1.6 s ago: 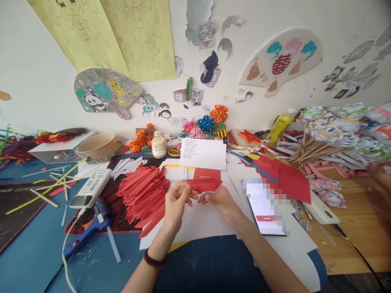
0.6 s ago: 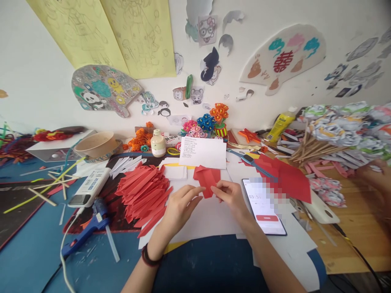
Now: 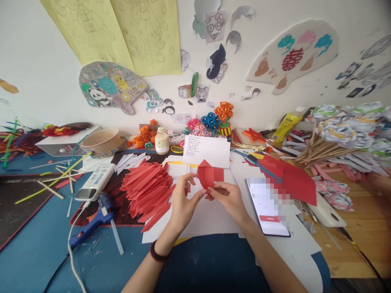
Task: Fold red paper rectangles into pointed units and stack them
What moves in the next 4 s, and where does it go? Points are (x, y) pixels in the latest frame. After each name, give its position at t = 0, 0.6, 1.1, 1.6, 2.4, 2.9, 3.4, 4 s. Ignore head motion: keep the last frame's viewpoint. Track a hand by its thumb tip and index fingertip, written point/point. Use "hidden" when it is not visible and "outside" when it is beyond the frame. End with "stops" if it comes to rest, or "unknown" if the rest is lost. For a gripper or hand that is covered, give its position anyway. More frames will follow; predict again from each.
red paper rectangle: (206, 176) (211, 181) (213, 182) (213, 182) (211, 186) (213, 182) (205, 198) (203, 202)
left hand: (204, 188)/(198, 177) (202, 187)/(204, 189) (202, 188)/(203, 192) (202, 189)/(206, 192) (201, 187)/(202, 193) (204, 189)/(205, 193) (196, 196)/(194, 202) (194, 197)/(195, 197)
right hand: (210, 189)/(208, 191) (206, 191)/(204, 187) (205, 192)/(203, 189) (207, 189)/(204, 190) (206, 192)/(205, 194) (207, 190)/(207, 194) (216, 189)/(213, 182) (212, 199)/(211, 197)

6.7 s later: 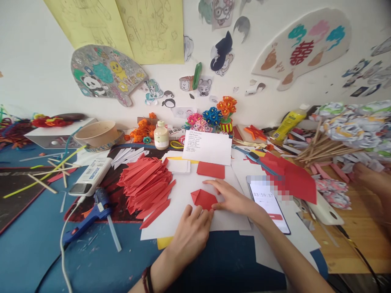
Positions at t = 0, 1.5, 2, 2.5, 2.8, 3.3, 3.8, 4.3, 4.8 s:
left hand: (204, 222)/(214, 209) (192, 194)/(193, 193) (195, 190)/(199, 187) (196, 188)/(200, 191) (195, 190)/(202, 189) (198, 191)/(201, 188) (199, 194)/(203, 191) (201, 200)/(201, 199) (200, 199)/(203, 193)
right hand: (209, 208)/(203, 183) (217, 198)/(209, 188) (213, 192)/(212, 194) (215, 191)/(211, 193) (216, 192)/(208, 193) (218, 192)/(209, 191) (221, 192)/(209, 192) (215, 197)/(210, 196) (216, 198)/(209, 194)

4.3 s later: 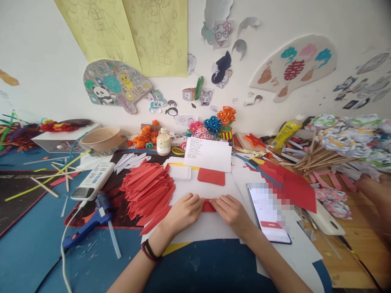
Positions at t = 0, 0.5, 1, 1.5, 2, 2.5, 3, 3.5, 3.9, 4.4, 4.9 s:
left hand: (201, 206)/(202, 205) (200, 205)/(203, 200) (201, 210)/(202, 209) (199, 207)/(204, 202) (194, 211)/(205, 199) (198, 205)/(204, 201) (198, 199)/(200, 201) (199, 191)/(198, 183) (206, 204)/(205, 207) (200, 204)/(204, 199) (200, 202)/(203, 199)
right hand: (215, 203)/(211, 203) (217, 204)/(210, 200) (214, 206)/(211, 207) (216, 204)/(210, 204) (226, 210)/(208, 200) (224, 210)/(208, 200) (216, 202)/(215, 205) (217, 202)/(218, 201) (218, 208)/(217, 204) (215, 204)/(216, 203) (214, 204)/(213, 200)

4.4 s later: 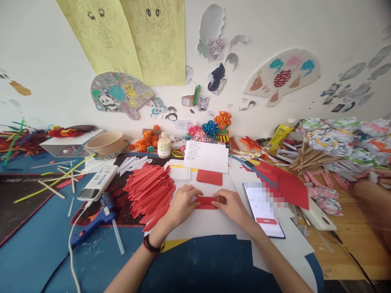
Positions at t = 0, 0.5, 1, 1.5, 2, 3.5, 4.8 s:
left hand: (199, 202)/(203, 198) (199, 201)/(202, 198) (198, 199)/(199, 200) (197, 199)/(201, 203) (201, 204)/(203, 204) (195, 207)/(198, 210) (196, 210)/(199, 210)
right hand: (213, 202)/(213, 201) (212, 202)/(211, 198) (212, 199)/(214, 201) (212, 198)/(210, 203) (212, 202)/(208, 201) (218, 206)/(211, 203) (222, 209)/(213, 207)

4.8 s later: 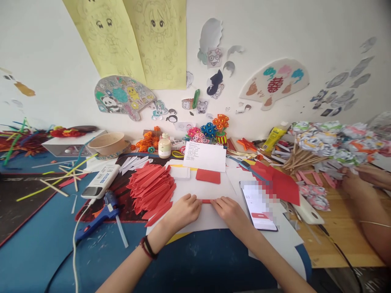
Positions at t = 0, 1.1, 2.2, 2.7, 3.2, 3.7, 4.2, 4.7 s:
red paper rectangle: (206, 201) (204, 190) (204, 187) (203, 190) (203, 193) (207, 191) (199, 197) (202, 199)
left hand: (196, 205)/(199, 206) (197, 190)/(199, 196) (196, 185)/(198, 188) (198, 188)/(201, 190) (202, 192)/(198, 200) (201, 190)/(199, 189) (166, 208)/(166, 205) (155, 209)/(159, 206)
right hand: (220, 204)/(212, 203) (208, 189)/(204, 193) (210, 187)/(209, 190) (208, 188)/(206, 190) (205, 190)/(203, 196) (211, 187)/(209, 188) (205, 194)/(203, 195) (207, 192)/(204, 192)

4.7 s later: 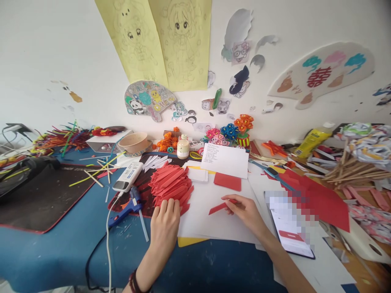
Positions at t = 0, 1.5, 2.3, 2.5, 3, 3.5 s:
red paper rectangle: (221, 207) (220, 209) (220, 210) (221, 209) (200, 211) (186, 203)
left hand: (173, 210)/(176, 207) (167, 221)/(172, 222) (160, 177)/(161, 181) (158, 176)/(160, 181) (195, 215)/(196, 214) (183, 207)/(183, 202)
right hand: (227, 200)/(223, 199) (225, 202)/(222, 202) (225, 202)/(222, 202) (225, 202)/(222, 202) (207, 209)/(204, 212) (197, 201)/(188, 197)

